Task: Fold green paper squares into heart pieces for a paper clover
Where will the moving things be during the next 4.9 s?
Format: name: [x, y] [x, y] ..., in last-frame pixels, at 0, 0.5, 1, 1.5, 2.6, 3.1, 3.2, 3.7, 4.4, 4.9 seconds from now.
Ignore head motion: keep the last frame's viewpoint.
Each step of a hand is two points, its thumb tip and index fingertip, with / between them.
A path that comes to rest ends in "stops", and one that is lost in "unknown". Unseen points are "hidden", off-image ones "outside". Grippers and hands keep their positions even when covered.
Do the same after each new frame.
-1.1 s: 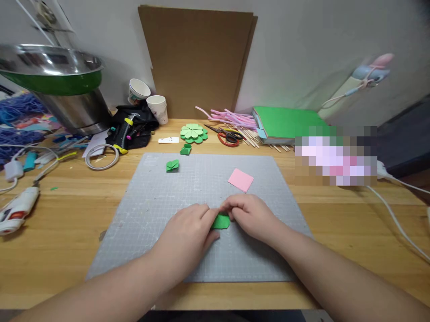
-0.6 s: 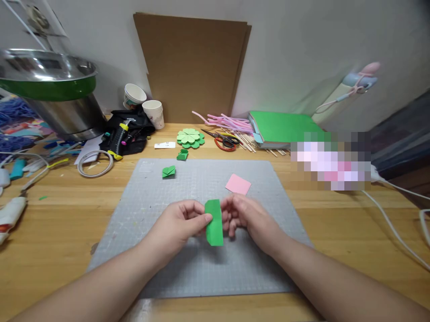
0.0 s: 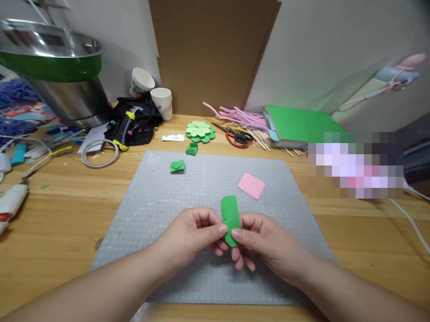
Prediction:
folded green paper strip: [230, 220] [226, 235] [228, 234] [228, 238] [230, 246] [230, 244] [229, 243] [231, 245] stops
left hand: [232, 228]/[222, 235] [224, 230]/[218, 234] [230, 231]/[222, 232] [225, 230]/[222, 232] [233, 233]/[222, 243] [229, 231]/[222, 245] [227, 229]/[219, 244] [230, 235]/[222, 251] stops
right hand: [228, 233]/[227, 244] [227, 233]/[233, 241] [229, 225]/[233, 237] [228, 230]/[230, 239] [231, 233]/[229, 245] [232, 230]/[232, 247] [232, 234]/[232, 248] [231, 235]/[234, 252] [231, 233]/[235, 248] [231, 235]/[235, 249]

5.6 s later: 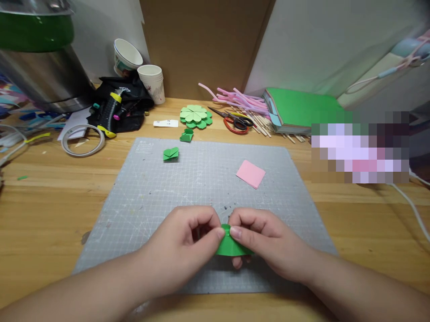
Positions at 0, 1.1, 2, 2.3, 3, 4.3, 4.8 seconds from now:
folded green paper strip: [229, 242] [233, 240] [223, 242] [217, 226] [224, 228] [224, 242] [223, 245]
left hand: [226, 229]/[215, 246] [224, 225]/[215, 238] [231, 238]/[230, 210] [222, 224]/[215, 211] [228, 230]/[227, 223] [232, 226]/[223, 232] [232, 229]/[222, 236]
right hand: [227, 227]/[234, 243] [235, 218]/[236, 237] [221, 243]/[228, 245] [222, 231]/[225, 229] [229, 219]/[231, 229] [226, 225]/[235, 233] [225, 235]/[235, 242]

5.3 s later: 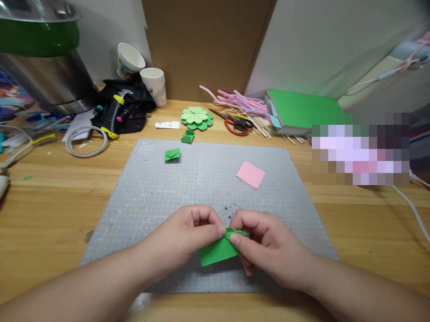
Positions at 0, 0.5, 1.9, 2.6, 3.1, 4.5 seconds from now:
folded green paper strip: [222, 247] [223, 246] [223, 243] [226, 241] [227, 246] [234, 241]
right hand: [225, 236]/[236, 243] [227, 234]/[237, 243] [226, 231]/[236, 243] [226, 234]/[238, 245] [225, 241]/[240, 247] [224, 236]/[226, 249]

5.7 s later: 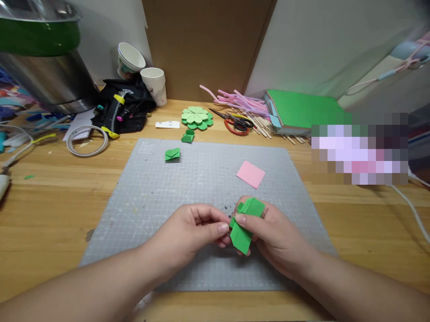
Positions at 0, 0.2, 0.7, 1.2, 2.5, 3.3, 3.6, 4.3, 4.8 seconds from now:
folded green paper strip: [246, 225] [246, 227] [244, 229] [243, 230] [246, 233] [246, 232] [245, 234] stops
left hand: [235, 228]/[232, 229] [237, 231]/[232, 234] [236, 227]/[226, 233] [238, 230]/[226, 231] [239, 231]/[229, 239] [236, 229]/[228, 237] [233, 229]/[224, 237] [236, 228]/[231, 246] [235, 228]/[230, 246]
right hand: [232, 214]/[237, 225] [231, 216]/[238, 225] [227, 226]/[236, 229] [227, 229]/[237, 236] [227, 232]/[239, 236] [229, 232]/[240, 235] [228, 234]/[240, 237] [227, 231]/[238, 251] [222, 238]/[234, 248]

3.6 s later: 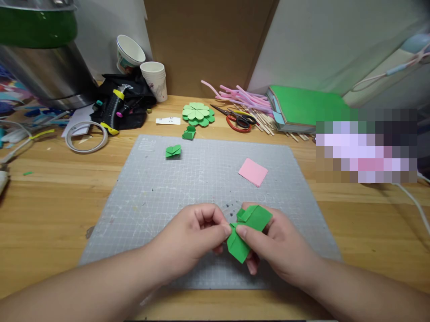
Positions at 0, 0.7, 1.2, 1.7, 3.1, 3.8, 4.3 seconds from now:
folded green paper strip: [248, 233] [245, 235] [245, 234] [247, 224] [245, 233] [246, 229] [245, 229]
left hand: [235, 228]/[226, 236] [239, 227]/[233, 245] [238, 227]/[232, 245] [239, 224]/[233, 228] [245, 233]/[230, 234] [238, 231]/[234, 235] [243, 233]/[234, 238]
right hand: [230, 232]/[242, 236] [229, 230]/[240, 250] [224, 237]/[237, 247] [229, 230]/[235, 235] [226, 241]/[234, 237] [230, 236]/[235, 246] [231, 238]/[235, 248]

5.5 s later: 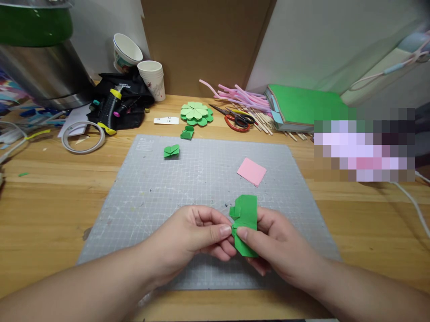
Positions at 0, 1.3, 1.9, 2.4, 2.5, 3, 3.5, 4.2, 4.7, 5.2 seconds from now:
folded green paper strip: [245, 225] [238, 231] [242, 228] [240, 229] [235, 222] [234, 218] [236, 234] [243, 223] [242, 226] [237, 221]
left hand: [238, 227]/[233, 234] [230, 227]/[225, 242] [243, 227]/[235, 244] [237, 227]/[230, 242] [235, 226]/[229, 239] [235, 224]/[231, 236] [228, 241]/[223, 253] [243, 229]/[229, 232] [243, 229]/[230, 233] [240, 227]/[225, 228]
right hand: [230, 234]/[238, 242] [225, 233]/[236, 252] [229, 227]/[235, 247] [224, 235]/[231, 237] [225, 231]/[229, 235] [223, 232]/[226, 235] [224, 251]/[228, 246] [227, 232]/[231, 233] [223, 232]/[228, 235] [227, 226]/[229, 229]

